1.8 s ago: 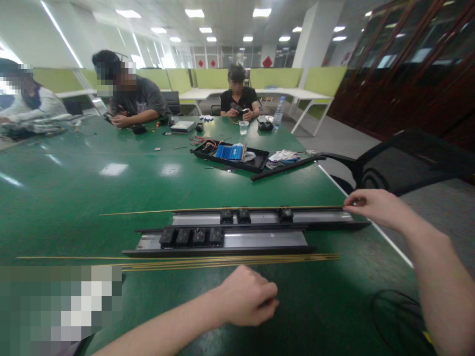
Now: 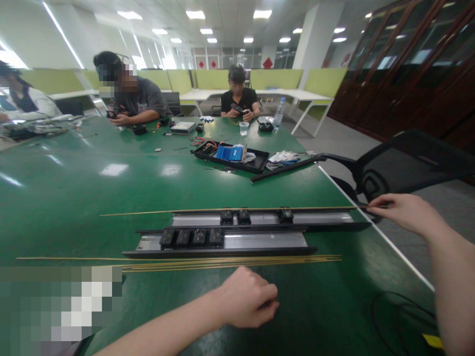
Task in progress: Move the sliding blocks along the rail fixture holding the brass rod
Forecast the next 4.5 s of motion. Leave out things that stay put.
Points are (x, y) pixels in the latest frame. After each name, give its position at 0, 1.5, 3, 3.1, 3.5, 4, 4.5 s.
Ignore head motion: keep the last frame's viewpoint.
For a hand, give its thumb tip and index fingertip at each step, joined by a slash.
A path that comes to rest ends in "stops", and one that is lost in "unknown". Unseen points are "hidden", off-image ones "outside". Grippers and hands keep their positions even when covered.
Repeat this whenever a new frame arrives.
right hand: (365, 207)/(373, 208) (380, 204)/(391, 206) (403, 207)/(412, 200) (405, 203)/(416, 196) (330, 198)/(325, 197) (297, 209)/(292, 209) (294, 208)/(291, 211)

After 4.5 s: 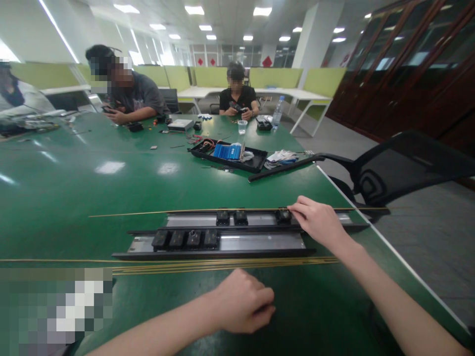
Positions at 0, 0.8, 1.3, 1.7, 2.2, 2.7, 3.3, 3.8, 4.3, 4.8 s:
right hand: (292, 209)/(289, 212) (292, 209)/(289, 211) (295, 210)/(294, 213) (298, 210)/(297, 213) (298, 211)/(298, 212) (301, 210)/(301, 212) (303, 209)/(305, 212) (307, 210)/(308, 212) (309, 210)/(311, 212) (312, 210)/(315, 212)

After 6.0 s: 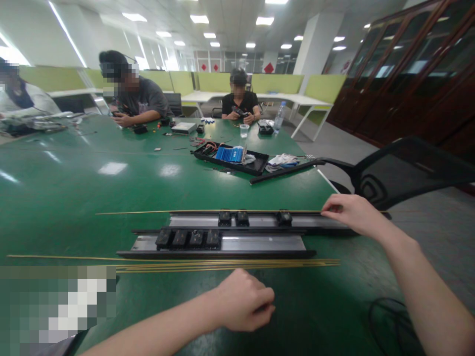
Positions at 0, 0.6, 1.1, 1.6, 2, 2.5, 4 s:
right hand: (321, 211)/(324, 213) (326, 212)/(327, 213) (330, 211)/(332, 213) (333, 212)/(335, 212) (338, 212)/(339, 211) (345, 211)/(345, 212) (351, 211)/(353, 212)

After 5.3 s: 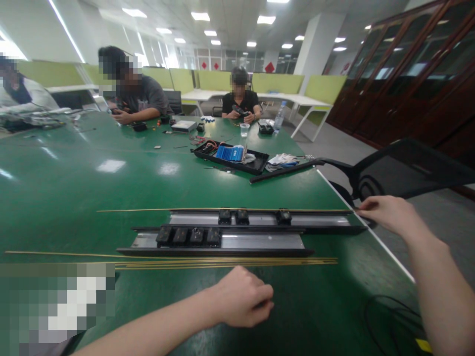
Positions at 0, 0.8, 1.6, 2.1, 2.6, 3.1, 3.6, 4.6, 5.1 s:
right hand: (355, 210)/(363, 211) (369, 211)/(376, 211) (375, 210)/(384, 211) (376, 210)/(386, 213) (378, 208)/(389, 212) (380, 208)/(392, 210) (390, 208)/(415, 209) (391, 211)/(411, 208) (354, 194)/(352, 190)

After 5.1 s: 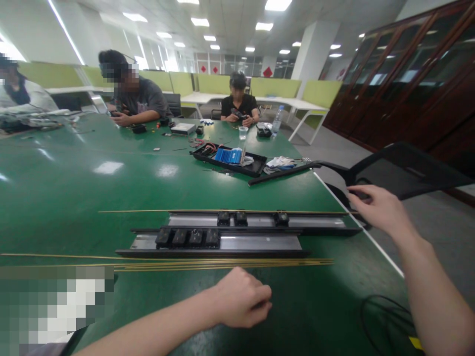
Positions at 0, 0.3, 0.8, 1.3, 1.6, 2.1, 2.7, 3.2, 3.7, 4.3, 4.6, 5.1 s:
right hand: (349, 196)/(347, 192) (302, 210)/(297, 210) (296, 210)/(292, 210) (294, 209)/(289, 209) (296, 207)/(292, 208) (367, 237)/(364, 234) (346, 278)/(344, 278) (311, 217)/(308, 218) (292, 211)/(289, 213) (292, 210)/(288, 213) (294, 210)/(291, 214) (294, 211)/(292, 215)

